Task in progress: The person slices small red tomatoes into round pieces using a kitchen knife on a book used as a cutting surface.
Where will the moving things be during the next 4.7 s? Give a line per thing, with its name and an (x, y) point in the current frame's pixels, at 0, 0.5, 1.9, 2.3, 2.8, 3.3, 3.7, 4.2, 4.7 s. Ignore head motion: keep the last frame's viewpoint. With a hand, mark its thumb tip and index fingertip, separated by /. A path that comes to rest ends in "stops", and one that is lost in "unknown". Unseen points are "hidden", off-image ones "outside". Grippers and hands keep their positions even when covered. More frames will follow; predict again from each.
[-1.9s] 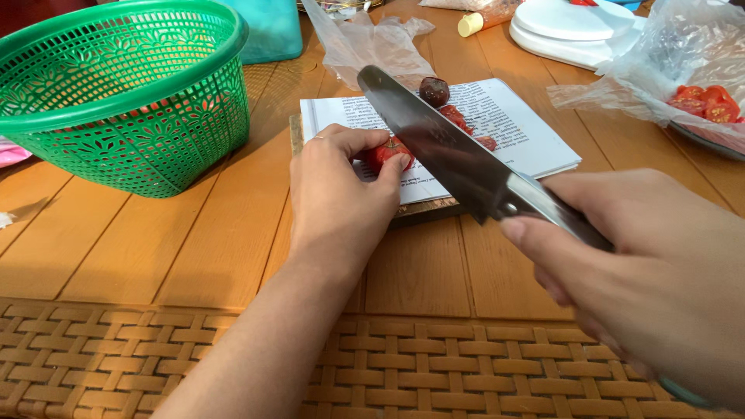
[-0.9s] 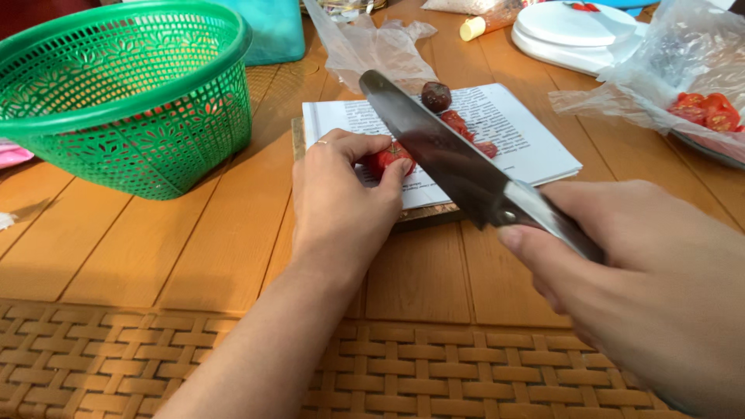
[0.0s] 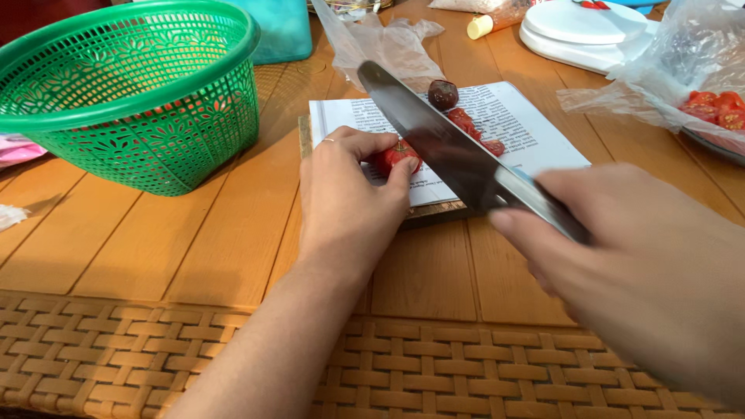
steel kitchen knife: (482, 176) (473, 169) (476, 168) (496, 185) (504, 192) (505, 196) (473, 169) (473, 167) (474, 162)
right hand: (501, 217)/(550, 260) (496, 212)/(546, 254) (495, 202)/(543, 242) (510, 214)/(558, 254) (510, 221)/(552, 260) (514, 228)/(555, 263) (497, 211)/(541, 253) (500, 208)/(542, 243) (504, 203)/(543, 241)

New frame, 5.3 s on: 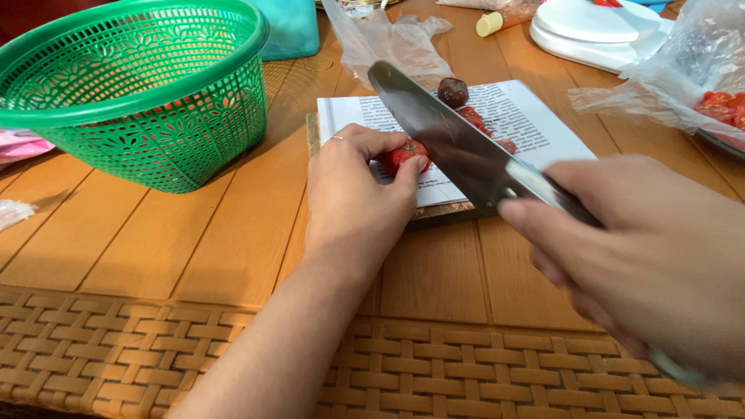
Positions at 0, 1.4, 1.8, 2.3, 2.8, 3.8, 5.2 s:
steel kitchen knife: (492, 172) (481, 174) (509, 200) (477, 168) (472, 170) (496, 192) (522, 207)
right hand: (517, 212)/(559, 251) (506, 212)/(547, 249) (530, 232)/(568, 266) (503, 207)/(543, 247) (502, 213)/(544, 252) (518, 230)/(560, 268) (544, 245)/(584, 276)

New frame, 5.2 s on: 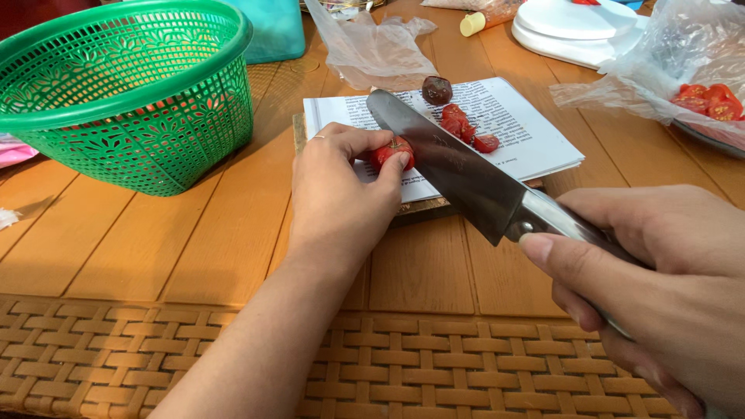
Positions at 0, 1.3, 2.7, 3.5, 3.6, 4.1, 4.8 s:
steel kitchen knife: (505, 204) (488, 190) (489, 195) (501, 203) (499, 208) (485, 210) (472, 201)
right hand: (528, 241)/(567, 270) (511, 227)/(560, 267) (514, 238)/(556, 266) (525, 249)/(559, 271) (518, 248)/(553, 272) (506, 250)/(539, 279) (499, 244)/(537, 277)

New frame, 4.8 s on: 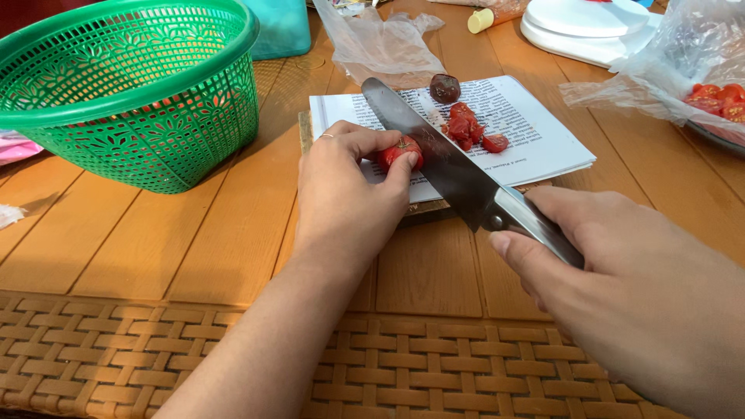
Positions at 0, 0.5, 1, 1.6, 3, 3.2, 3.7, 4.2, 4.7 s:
steel kitchen knife: (481, 197) (487, 200) (571, 241) (558, 227) (548, 195) (531, 184) (500, 172) (467, 152) (472, 158)
small red tomato: (400, 152) (398, 150) (395, 143) (387, 140) (397, 148) stops
left hand: (409, 157)/(395, 143) (406, 155)/(395, 144) (396, 145)/(388, 136) (391, 142)/(377, 130) (405, 148)/(398, 144) (405, 150)/(390, 136) (404, 152)/(392, 147) stops
right hand: (507, 241)/(546, 274) (517, 243)/(558, 273) (597, 290)/(613, 286) (601, 263)/(594, 277) (582, 241)/(600, 255) (565, 235)/(600, 261) (538, 222)/(583, 255) (491, 199)/(533, 235) (491, 200)/(531, 238)

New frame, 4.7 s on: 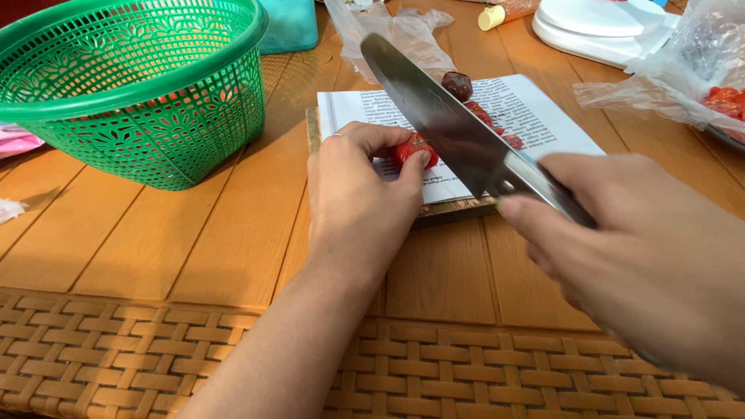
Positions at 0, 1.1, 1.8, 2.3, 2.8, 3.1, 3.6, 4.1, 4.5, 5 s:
steel kitchen knife: (490, 161) (498, 181) (478, 161) (485, 167) (481, 170) (483, 176) (484, 172) (488, 165) (520, 198) (523, 199)
right hand: (508, 204)/(548, 243) (515, 222)/(552, 260) (501, 210)/(546, 251) (504, 215)/(549, 249) (505, 220)/(547, 245) (504, 225)/(546, 244) (505, 219)/(544, 253) (511, 216)/(550, 253) (534, 245)/(569, 269) (539, 246)/(563, 263)

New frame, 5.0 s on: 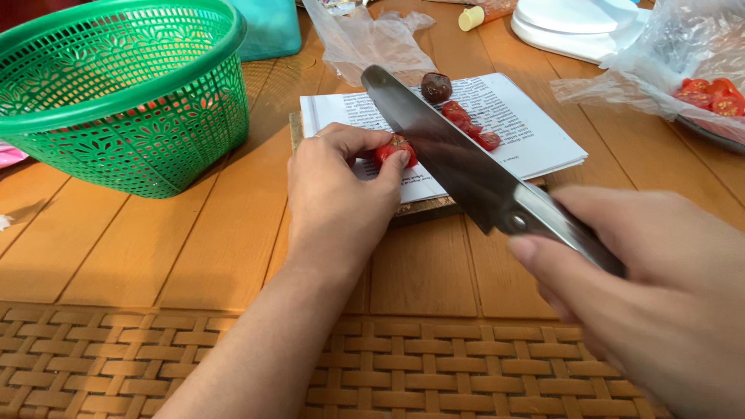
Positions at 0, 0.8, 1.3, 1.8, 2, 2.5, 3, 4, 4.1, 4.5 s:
steel kitchen knife: (499, 194) (481, 176) (477, 183) (474, 190) (479, 198) (478, 191) (481, 196) (475, 196) stops
right hand: (516, 241)/(540, 256) (499, 225)/(541, 256) (498, 229)/(544, 256) (495, 234)/(538, 263) (496, 236)/(535, 262) (491, 232)/(534, 263) (499, 235)/(537, 265) stops

